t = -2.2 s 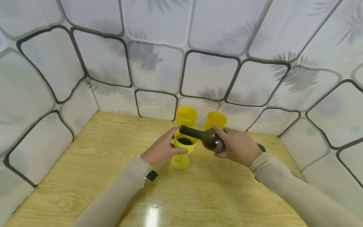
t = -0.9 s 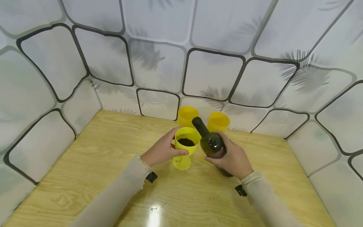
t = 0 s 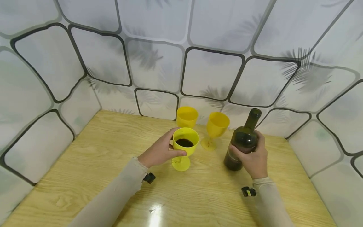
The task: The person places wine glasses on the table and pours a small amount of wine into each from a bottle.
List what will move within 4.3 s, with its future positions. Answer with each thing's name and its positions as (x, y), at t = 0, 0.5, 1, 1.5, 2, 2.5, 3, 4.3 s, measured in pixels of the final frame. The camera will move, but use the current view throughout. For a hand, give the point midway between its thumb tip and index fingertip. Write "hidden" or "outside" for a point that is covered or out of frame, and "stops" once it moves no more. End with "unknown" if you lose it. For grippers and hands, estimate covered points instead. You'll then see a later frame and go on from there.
dark green wine bottle: (242, 143) (257, 142) (262, 142) (261, 141) (260, 141) stops
lemon-yellow plastic wine glass: (184, 148) (185, 148) (185, 148) (185, 148) (185, 149) (185, 149) (182, 147) (156, 129)
left hand: (186, 141) (187, 141) (187, 141) (187, 141) (187, 141) (187, 141) (184, 140) (155, 120)
right hand: (241, 139) (254, 136) (260, 136) (260, 137) (258, 137) stops

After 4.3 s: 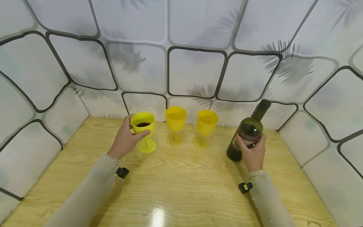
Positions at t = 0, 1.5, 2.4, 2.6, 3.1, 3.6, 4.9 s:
lemon-yellow plastic wine glass: (144, 131) (145, 121) stops
golden-yellow plastic wine glass: (175, 125) (175, 125) (175, 125) (175, 125) (175, 124) (178, 127) (184, 150)
left hand: (143, 122) (142, 113) (164, 126) (168, 125) (171, 118) (177, 122) (186, 143)

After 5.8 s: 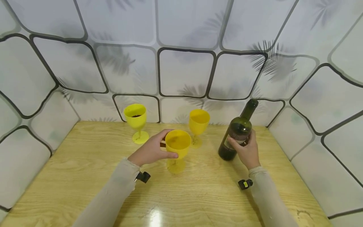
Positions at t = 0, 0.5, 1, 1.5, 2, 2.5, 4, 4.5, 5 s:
dark green wine bottle: (238, 132) (237, 138) (234, 143) (233, 146) (235, 145) (233, 144) (224, 140) stops
right hand: (236, 132) (232, 139) (229, 146) (228, 148) (231, 145) (231, 142) (219, 140) stops

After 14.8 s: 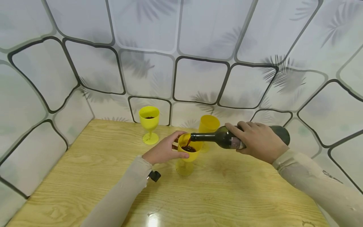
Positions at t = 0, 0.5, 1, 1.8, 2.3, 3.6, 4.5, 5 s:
dark green wine bottle: (237, 137) (238, 136) (238, 136) (235, 141) (228, 145) (232, 141) (245, 144) (246, 143)
right hand: (230, 139) (231, 138) (231, 138) (229, 143) (224, 146) (229, 139) (243, 141) (244, 141)

